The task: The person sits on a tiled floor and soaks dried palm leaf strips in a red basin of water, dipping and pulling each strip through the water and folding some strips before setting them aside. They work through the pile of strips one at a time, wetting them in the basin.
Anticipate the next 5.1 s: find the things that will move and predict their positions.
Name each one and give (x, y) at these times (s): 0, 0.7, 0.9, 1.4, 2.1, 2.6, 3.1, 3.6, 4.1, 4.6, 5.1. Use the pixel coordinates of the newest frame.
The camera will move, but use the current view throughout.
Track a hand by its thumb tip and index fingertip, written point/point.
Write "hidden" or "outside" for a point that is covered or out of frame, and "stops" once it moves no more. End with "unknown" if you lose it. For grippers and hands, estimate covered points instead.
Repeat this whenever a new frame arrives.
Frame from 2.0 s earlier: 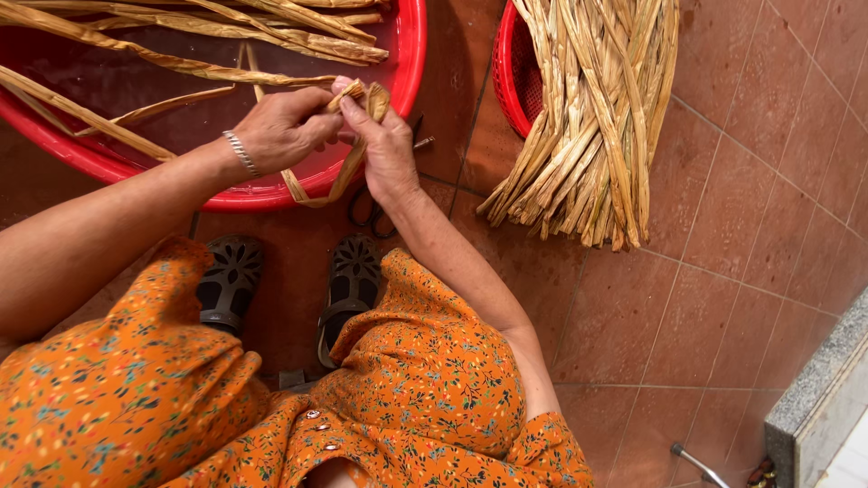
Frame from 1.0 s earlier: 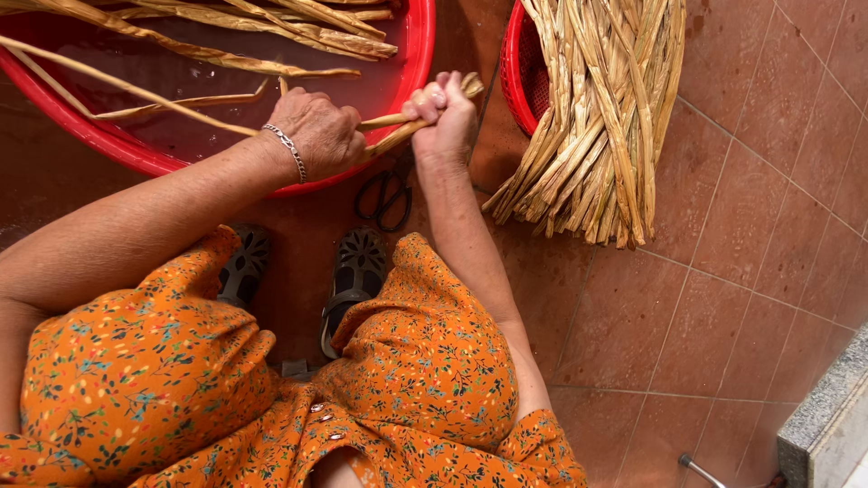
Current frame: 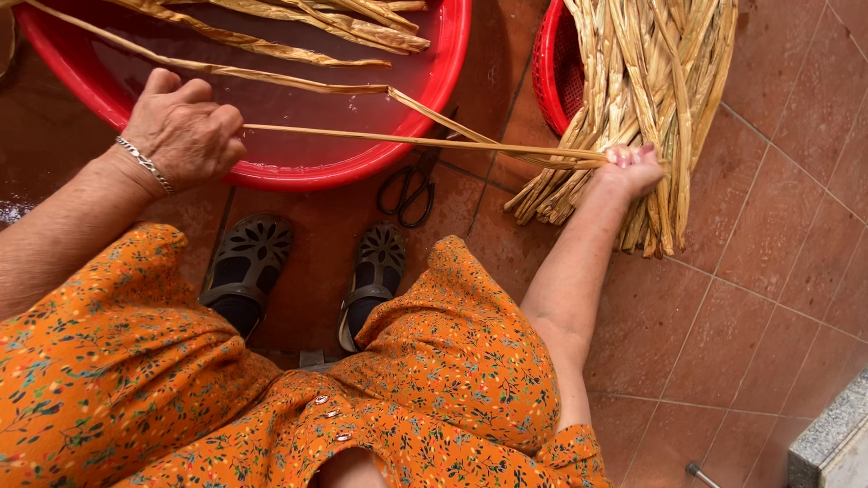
bunch of dried palm leaf strips: (420, 136) (389, 127) (385, 147) (411, 153) (408, 134) (433, 131) (423, 101) (396, 114) (356, 143) (357, 144) (373, 150)
dried palm leaf strip: (231, 38) (186, 20) (202, 45) (247, 100) (231, 90) (318, 133) hidden hidden hidden hidden hidden
left hand: (236, 135)/(215, 136) (301, 68)/(299, 43) (320, 70)/(317, 64) (389, 109)/(394, 105) (380, 127)/(359, 137) (289, 137)/(281, 131) (237, 76)/(232, 56) (184, 94)/(174, 85) (273, 20)/outside (272, 92)/(285, 94) (384, 87)/(387, 86)
right hand: (652, 150)/(653, 142) (498, 77)/(477, 78) (459, 88)/(438, 87) (445, 84)/(446, 91) (514, 67)/(503, 79) (620, 133)/(617, 130) (686, 154)/(679, 144) (523, 68)/(504, 64) (375, 62)/(365, 59) (401, 57)/(389, 50) (398, 84)/(390, 82)

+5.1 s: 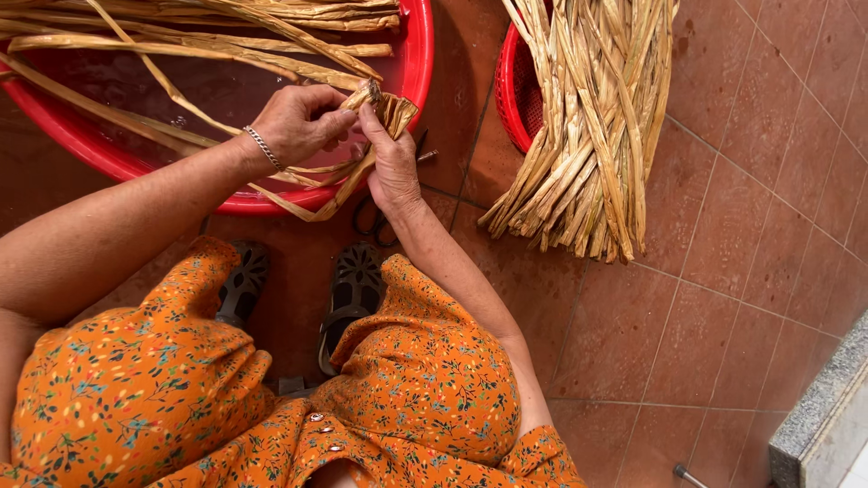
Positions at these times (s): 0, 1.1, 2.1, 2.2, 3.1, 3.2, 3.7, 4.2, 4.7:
bunch of dried palm leaf strips: (346, 174) (383, 147) (393, 139) (399, 133) (351, 168) (353, 175) (365, 172) (358, 174) (400, 145)
left hand: (355, 114)/(358, 113) (354, 150)/(331, 161) (188, 106)/(195, 81) (218, 114)/(228, 65) (292, 92)/(309, 75) (301, 93)/(309, 86) (332, 136)/(346, 123) (373, 124)/(366, 134) (354, 140)/(338, 146)
right hand: (367, 111)/(360, 109) (502, 101)/(494, 100) (623, 138)/(615, 128) (627, 124)/(615, 113) (398, 110)/(390, 106) (392, 110)/(387, 102) (401, 109)/(396, 100) (392, 106)/(373, 94) (509, 103)/(498, 103)

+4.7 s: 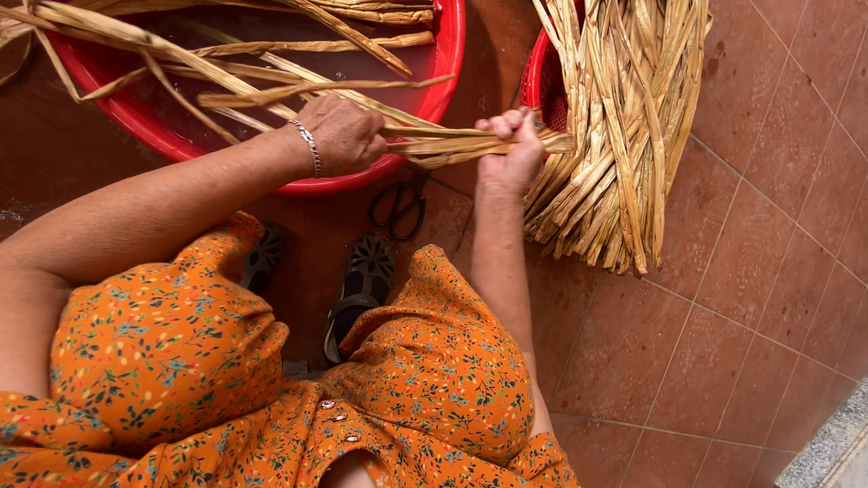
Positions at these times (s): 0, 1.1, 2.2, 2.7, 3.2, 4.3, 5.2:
bunch of dried palm leaf strips: (420, 145) (429, 133) (352, 170) (367, 164) (370, 155) (429, 138) (464, 124)
left hand: (376, 137)/(360, 141) (205, 115)/(211, 115) (301, 95)/(309, 95) (362, 116)/(367, 111) (392, 108)/(380, 126) (289, 111)/(284, 117) (300, 176)/(279, 71)
right hand: (533, 111)/(522, 110) (665, 142)/(656, 134) (405, 100)/(386, 91) (398, 99)/(397, 89) (407, 96)/(392, 96) (614, 137)/(604, 132) (676, 136)/(667, 127)

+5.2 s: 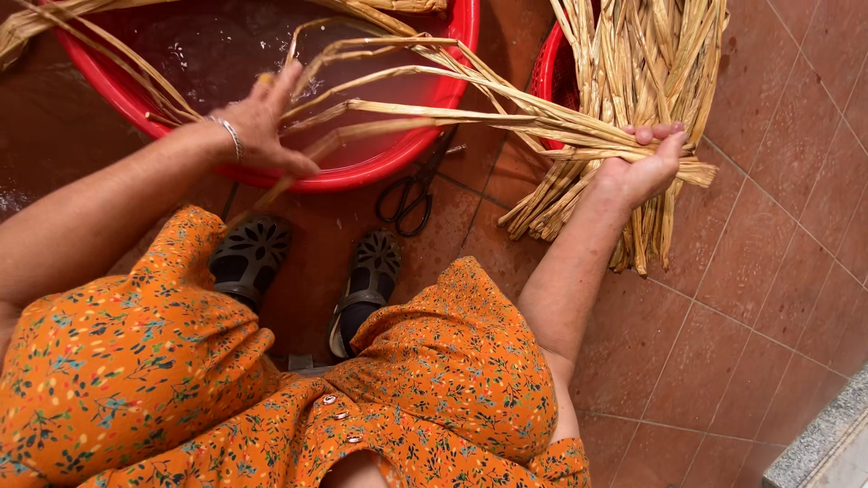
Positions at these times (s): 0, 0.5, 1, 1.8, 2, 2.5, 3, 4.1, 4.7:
bunch of dried palm leaf strips: (475, 115) (406, 139) (372, 162) (370, 155) (370, 154) (433, 139) (443, 131) (572, 142) (370, 44)
left hand: (309, 165)/(290, 56) (183, 62)/(180, 40) (294, 11)/(307, 1) (394, 102)/(395, 104) (403, 101)/(411, 98) (407, 128)/(390, 134) (320, 115)/(307, 120) (532, 97)/(530, 157) (213, 57)/(200, 33)
right hand: (689, 133)/(680, 124) (532, 98)/(510, 100) (438, 103)/(434, 99) (407, 97)/(399, 79) (416, 87)/(395, 79) (499, 95)/(488, 96) (611, 132)/(608, 125) (825, 104)/(807, 87) (582, 37)/(544, 31)

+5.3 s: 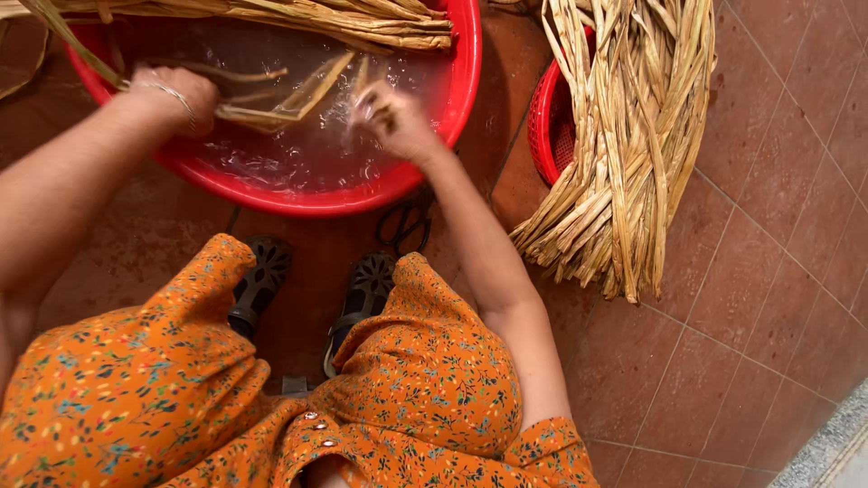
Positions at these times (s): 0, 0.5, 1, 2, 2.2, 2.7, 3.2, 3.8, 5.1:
bunch of dried palm leaf strips: (278, 115) (393, 53) (501, 108) (820, 266) (752, 265) (729, 233) (681, 166) stops
dried palm leaf strip: hidden hidden hidden hidden hidden hidden hidden (201, 43) (194, 144)
left hand: (205, 113)/(211, 104) (233, 120)/(224, 103) (242, 108)/(249, 95) (323, 122)/(354, 95) (306, 126)/(324, 99) (268, 101)/(270, 75) (235, 34)/outside (316, 79)/(311, 53) (393, 119)/(398, 140)
right hand: (365, 109)/(364, 102) outside (765, 85)/(759, 100) (710, 272)/(687, 249) (673, 259)/(660, 253) (648, 265)/(661, 287) (681, 316)/(670, 326) (441, 170)/(443, 160) (401, 113)/(374, 101)

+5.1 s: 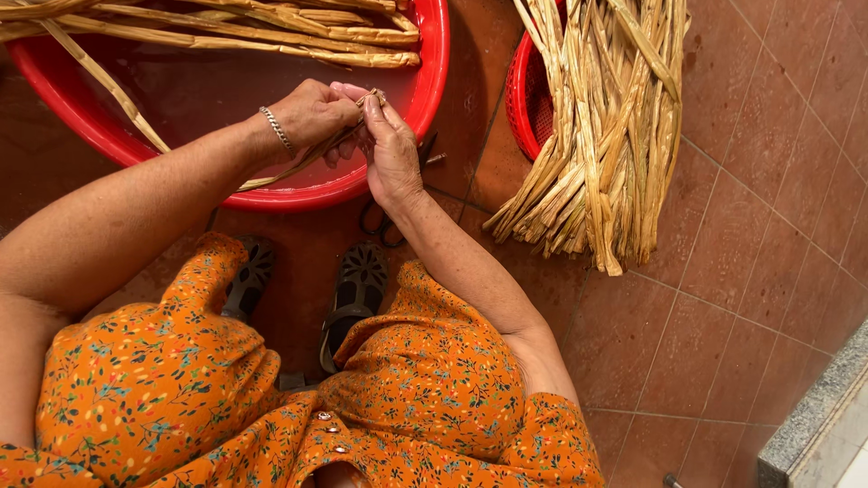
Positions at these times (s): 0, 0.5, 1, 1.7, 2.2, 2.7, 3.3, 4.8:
dried palm leaf strip: (163, 146) (188, 135) (248, 119) (366, 136) (386, 150) (314, 112) (277, 130) (283, 138)
left hand: (365, 105)/(373, 126) (376, 113)/(367, 140) (371, 127)/(364, 136) (345, 145)/(331, 146) (260, 145)/(239, 142) (149, 99)/(144, 84) (252, 91)/(247, 85) (312, 91)/(312, 104)
right hand: (374, 98)/(345, 88) (413, 81)/(392, 82) (459, 72)/(439, 72) (563, 108)/(558, 99) (652, 173)/(653, 163) (529, 67)/(514, 63) (322, 116)/(326, 122) (339, 51)/(305, 50)

